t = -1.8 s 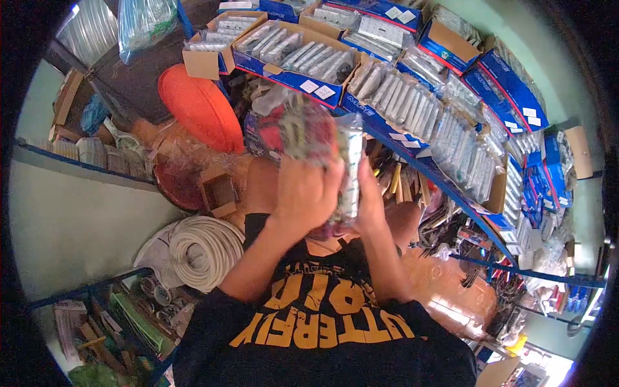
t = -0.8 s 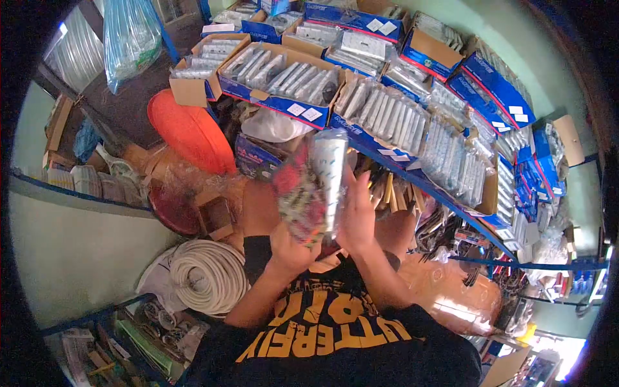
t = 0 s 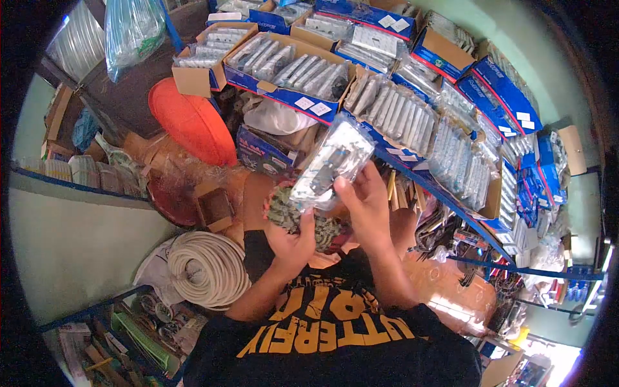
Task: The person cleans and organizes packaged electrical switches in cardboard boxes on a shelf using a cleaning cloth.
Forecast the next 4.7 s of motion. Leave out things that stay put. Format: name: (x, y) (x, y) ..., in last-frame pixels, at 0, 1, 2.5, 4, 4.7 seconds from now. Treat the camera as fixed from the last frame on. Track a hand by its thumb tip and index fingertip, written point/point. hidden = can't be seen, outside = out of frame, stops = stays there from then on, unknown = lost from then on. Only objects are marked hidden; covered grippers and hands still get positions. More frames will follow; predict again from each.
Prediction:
green and red patterned cloth: (300, 221) hidden (283, 217) (290, 214) (290, 217)
white switch in plastic packet: (332, 164) (324, 210) (439, 52) hidden hidden
left hand: (303, 207)/(299, 193) (314, 195)/(303, 186) (273, 206)/(273, 207) (292, 223)/(286, 217) (293, 226)/(286, 218)
right hand: (337, 179)/(343, 158) (332, 229)/(330, 189) (463, 47)/(440, 28) (382, 3)/outside outside

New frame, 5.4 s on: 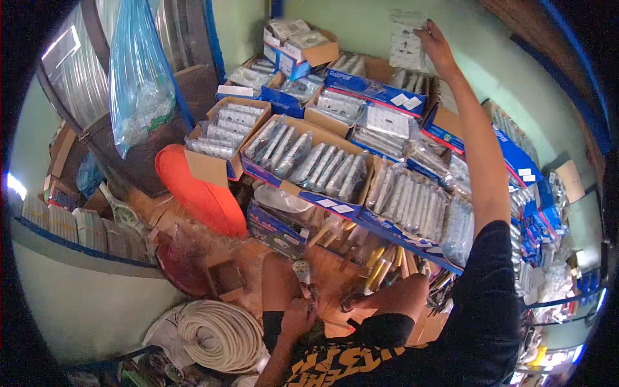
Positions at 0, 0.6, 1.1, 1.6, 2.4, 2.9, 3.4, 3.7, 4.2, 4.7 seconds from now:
green and red patterned cloth: (310, 305) (380, 285) (418, 293) (359, 329) (394, 325) (391, 329) (344, 327) (383, 314) (363, 344) (340, 347)
white switch in plastic packet: (407, 41) (394, 245) (374, 263) (375, 285) (380, 271) (383, 263) (392, 287) (389, 275) (382, 281) (355, 308)
left hand: (313, 309)/(308, 303) (383, 312)/(385, 282) (401, 326)/(415, 295) (350, 304)/(353, 282) (398, 305)/(394, 279) (386, 302)/(381, 285) (331, 336)/(310, 310) (393, 322)/(375, 290) (364, 295)/(344, 260) (327, 290)/(335, 270)
right hand: (414, 33)/(417, 23) (423, 261)/(388, 245) (421, 286)/(389, 266) (396, 285)/(376, 272) (405, 286)/(372, 273) (387, 299)/(371, 288) (422, 269)/(380, 266) (412, 278)/(378, 263) (392, 299)/(372, 274) (371, 313)/(347, 301)

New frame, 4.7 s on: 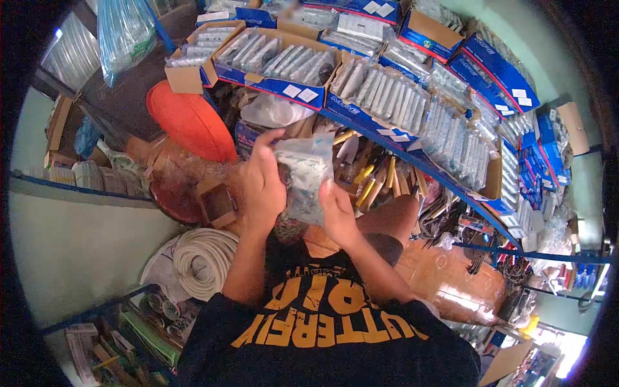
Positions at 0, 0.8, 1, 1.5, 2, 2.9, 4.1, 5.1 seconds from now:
green and red patterned cloth: (287, 224) (283, 216) (280, 214) (282, 211) (278, 207) (284, 209) (310, 197) (315, 234)
white switch in plastic packet: (305, 177) outside outside outside hidden hidden hidden hidden
white switch in plastic packet: hidden hidden hidden hidden hidden outside (321, 152) (285, 166)
left hand: (267, 146)/(281, 131) (268, 197)/(277, 204) (264, 193)/(273, 198) (266, 197)/(275, 201) (263, 193)/(271, 196) (278, 196)/(279, 199) (324, 228)/(301, 184) (294, 202)/(286, 174)
right hand: (323, 184)/(301, 175) outside outside outside outside outside (313, 210)/(305, 203) (327, 177)/(306, 158)

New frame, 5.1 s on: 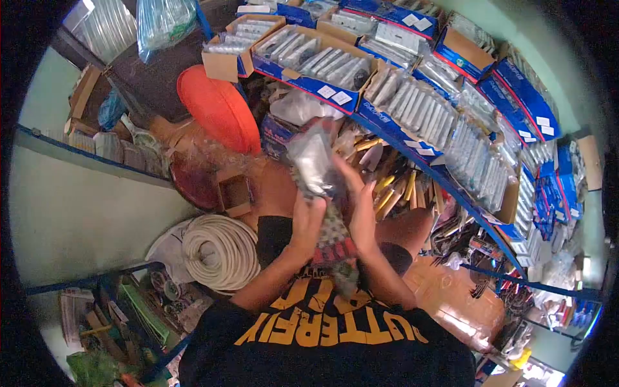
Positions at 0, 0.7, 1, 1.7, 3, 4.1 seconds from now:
green and red patterned cloth: (334, 232) (349, 179) (349, 165) (316, 196) (285, 164) (294, 192)
white switch in plastic packet: (314, 163) (368, 198) (365, 187) (345, 183) (367, 98) outside
left hand: (319, 198)/(313, 171) (355, 199)/(354, 162) (357, 183)/(351, 138) (318, 177)/(315, 152) (264, 158)/(261, 146) (293, 193)/(286, 181)
right hand: (355, 179)/(336, 157) (384, 165)/(354, 154) (381, 170)/(353, 157) (369, 173)/(341, 166) (374, 91)/(385, 87) outside

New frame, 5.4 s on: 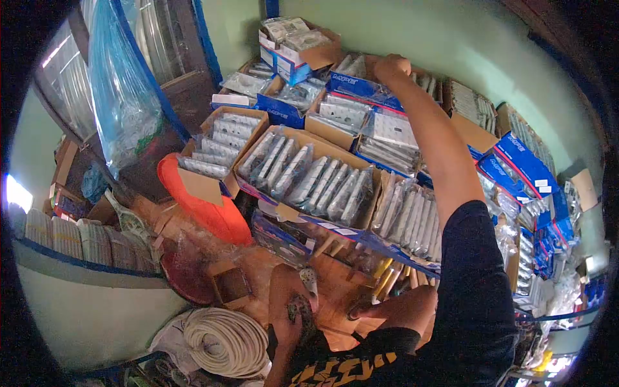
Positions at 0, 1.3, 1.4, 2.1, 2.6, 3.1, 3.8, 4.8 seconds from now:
green and red patterned cloth: (301, 313) (307, 343) (307, 345) (383, 339) (374, 332) (346, 340) (366, 349) (303, 301)
white switch in plastic packet: hidden (377, 292) (362, 312) (363, 349) (368, 350) (372, 323) (420, 338) (390, 83)
left hand: (300, 312)/(290, 299) (308, 352)/(304, 338) (311, 356)/(302, 340) (381, 351)/(385, 328) (380, 349)/(375, 321) (354, 346)/(335, 319) (387, 371)/(373, 344) (301, 294)/(313, 293)
right hand: (374, 66)/(380, 59) (401, 278)/(381, 268) (392, 294)/(363, 291) (374, 327)/(356, 306) (377, 330)/(358, 301) (385, 328)/(382, 298) (428, 323)/(419, 317) (401, 75)/(408, 83)

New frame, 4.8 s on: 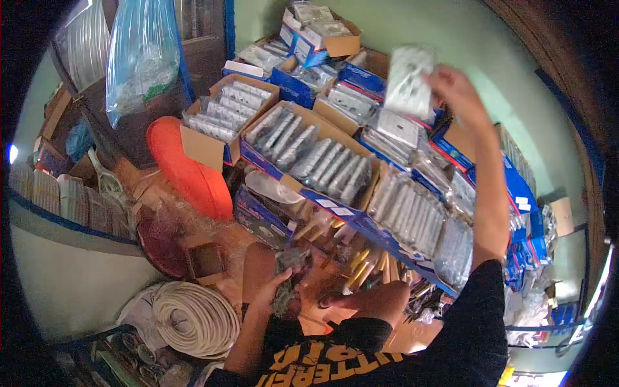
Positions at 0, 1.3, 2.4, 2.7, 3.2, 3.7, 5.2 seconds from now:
green and red patterned cloth: (289, 279) (271, 272) (267, 278) (268, 277) (269, 278) (270, 282) (379, 333)
left hand: (289, 271)/(299, 271) (269, 268)/(280, 270) (260, 272)/(276, 274) (260, 270)/(276, 273) (263, 272)/(276, 273) (263, 275)/(276, 276) (380, 344)/(380, 317)
right hand: (422, 78)/(425, 86) (396, 71)/(391, 61) (374, 70)/(376, 68) (383, 74)/(382, 73) (363, 62)/(356, 55) (372, 55)/(368, 53) (367, 313)/(350, 300)

